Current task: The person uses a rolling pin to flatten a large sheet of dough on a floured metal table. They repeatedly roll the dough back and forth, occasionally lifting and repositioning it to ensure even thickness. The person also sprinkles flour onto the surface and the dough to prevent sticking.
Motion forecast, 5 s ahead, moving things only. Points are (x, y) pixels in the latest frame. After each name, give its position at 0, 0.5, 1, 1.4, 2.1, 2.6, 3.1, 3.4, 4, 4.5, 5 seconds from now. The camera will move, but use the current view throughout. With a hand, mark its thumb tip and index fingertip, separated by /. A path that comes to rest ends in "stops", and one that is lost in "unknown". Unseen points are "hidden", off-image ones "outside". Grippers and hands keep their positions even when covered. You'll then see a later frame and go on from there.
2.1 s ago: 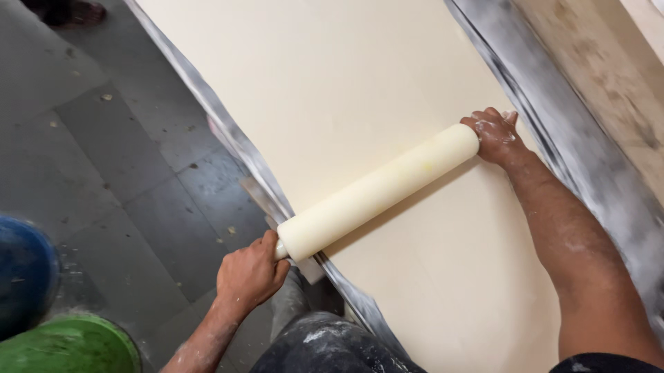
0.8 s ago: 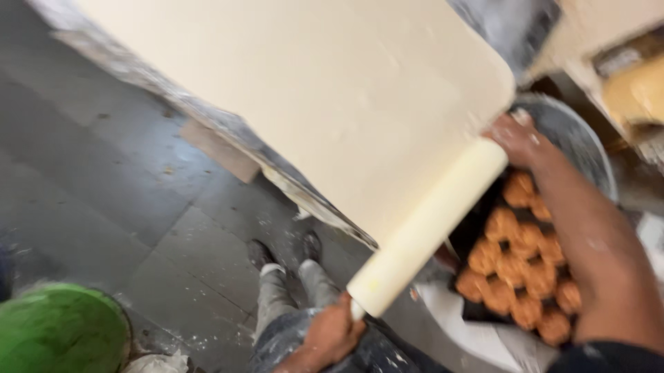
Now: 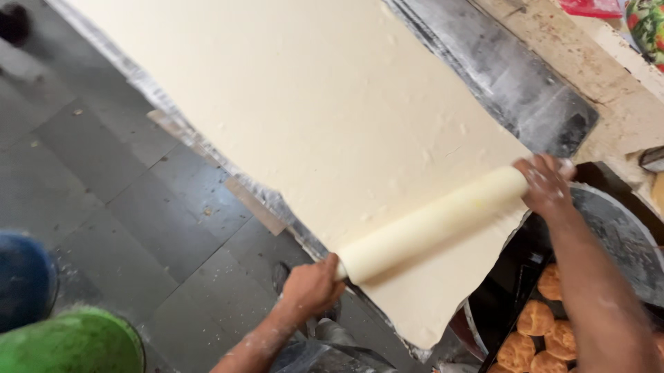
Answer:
white rolling pin: (433, 225) (401, 168) (456, 265) (533, 332) (481, 349) (438, 247) (476, 287) (512, 320) (396, 129) (444, 190) (349, 63)
left hand: (340, 283)/(331, 270) (311, 218)/(294, 209) (362, 362)/(345, 333) outside outside (343, 317)/(328, 306) (390, 371)/(379, 350) outside (322, 199)/(308, 189) (373, 265)/(362, 246) (249, 106)/(238, 91)
right hand: (521, 182)/(515, 170) (479, 141)/(489, 115) (549, 197)/(542, 176) (610, 266)/(605, 249) (562, 272)/(558, 264) (523, 188)/(520, 183) (556, 220)/(543, 207) (586, 250)/(579, 242) (484, 88)/(477, 68) (510, 120)/(503, 112) (438, 29)/(433, 23)

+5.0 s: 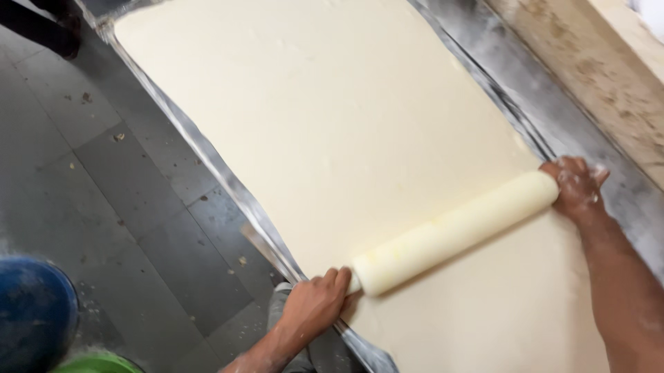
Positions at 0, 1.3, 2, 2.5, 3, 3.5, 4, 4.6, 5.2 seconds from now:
white rolling pin: (455, 233) (419, 122) (358, 109) outside (356, 143) (354, 320) outside outside outside
left hand: (352, 298)/(341, 276) (320, 181)/(312, 163) (256, 163)/(241, 154) (194, 18)/(182, 13) (256, 195)/(263, 171) (265, 243)/(266, 239) (345, 343)/(331, 329) (409, 372)/(382, 371) (560, 279)/(529, 271)
right hand: (548, 184)/(542, 177) (499, 81)/(495, 70) (446, 59)/(442, 52) outside (460, 89)/(452, 96) outside outside outside outside

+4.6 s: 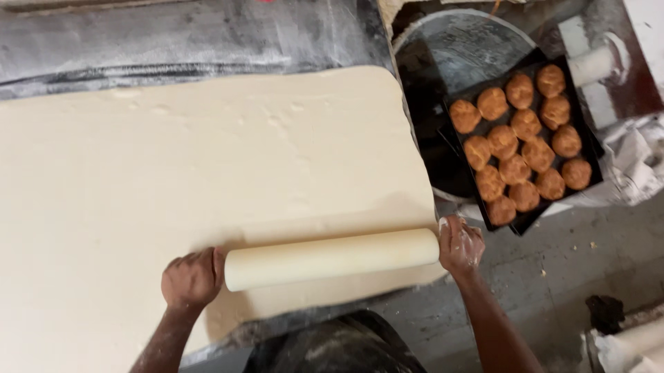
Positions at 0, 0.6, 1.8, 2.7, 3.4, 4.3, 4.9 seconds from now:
white rolling pin: (332, 260) (328, 82) (376, 293) (312, 79) (390, 279) (170, 97) (170, 116)
left hand: (217, 245)/(213, 263) (217, 80)/(209, 99) (259, 296)/(254, 317) (190, 77)/(180, 95) (275, 288)/(266, 308) outside (11, 125)/(11, 153)
right hand: (445, 219)/(445, 217) (432, 51)/(433, 53) (479, 239)/(479, 235) (410, 41)/(416, 44) (472, 230)/(477, 222) (308, 56)/(308, 42) (286, 64)/(294, 64)

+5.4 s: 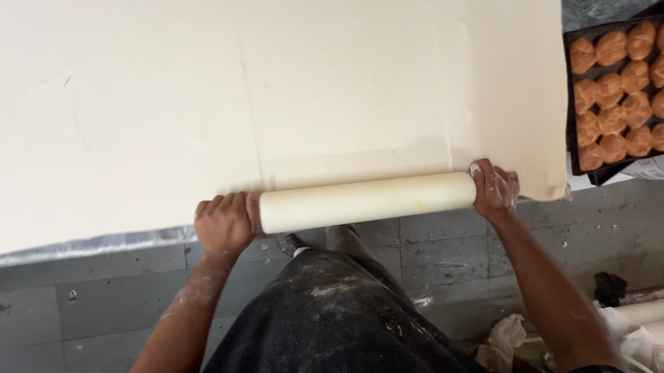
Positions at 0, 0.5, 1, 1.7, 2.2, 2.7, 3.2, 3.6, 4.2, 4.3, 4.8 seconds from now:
white rolling pin: (367, 202) (307, 163) outside (198, 6) (225, 162) (90, 88) outside outside (171, 125) (161, 118) (71, 114)
left hand: (253, 188)/(249, 201) (176, 146)/(171, 174) outside outside (65, 149)/(74, 166) outside outside outside outside outside outside
right hand: (479, 165)/(475, 166) (421, 130)/(424, 129) outside outside (328, 135)/(330, 142) (217, 43)/(221, 41) outside outside (212, 91)/(217, 98) (200, 87)/(207, 94) (215, 81)/(225, 88)

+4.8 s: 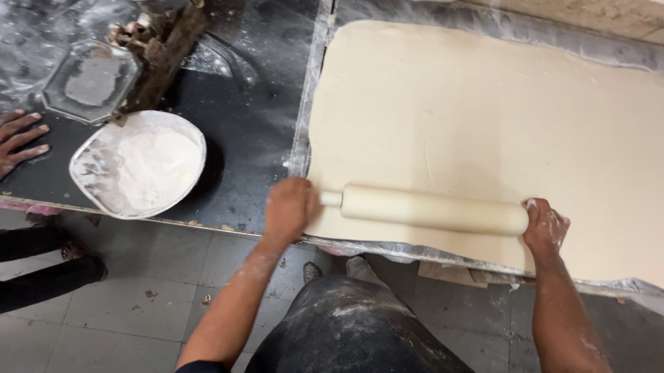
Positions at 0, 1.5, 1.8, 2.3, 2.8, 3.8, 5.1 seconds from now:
white rolling pin: (435, 210) (390, 52) (370, 126) (360, 196) (358, 197) (378, 179) (378, 179)
left hand: (307, 190)/(300, 186) (308, 3)/(298, 15) (286, 72)/(277, 85) (269, 166)/(265, 178) (269, 156)/(266, 166) outside outside
right hand: (532, 202)/(526, 207) (478, 51)/(484, 52) (463, 117)/(468, 119) (454, 140)/(456, 134) outside outside outside

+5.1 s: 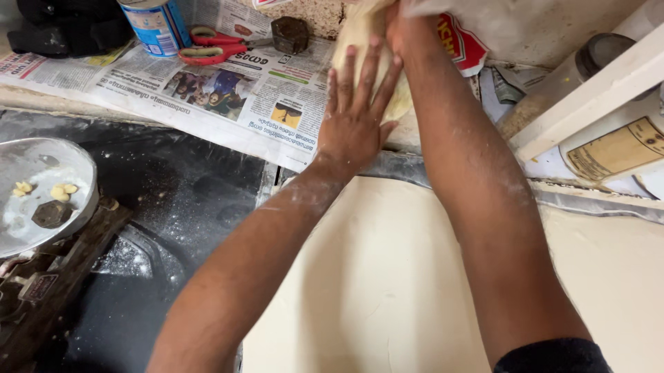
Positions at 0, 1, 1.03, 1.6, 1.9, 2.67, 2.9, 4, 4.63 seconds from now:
white rolling pin: outside outside outside outside outside outside (358, 326) outside outside
clear plastic bag of pale yellow fat: (371, 52) (362, 27) (366, 29) (378, 89) hidden hidden hidden hidden hidden
left hand: (383, 120)/(399, 60) (353, 122)/(344, 77) (346, 137)/(338, 98) outside outside outside (254, 314)/(240, 325) outside outside
right hand: (385, 14)/(391, 4) (359, 41)/(364, 15) (362, 46)/(363, 19) outside outside outside (469, 308)/(471, 303) outside outside

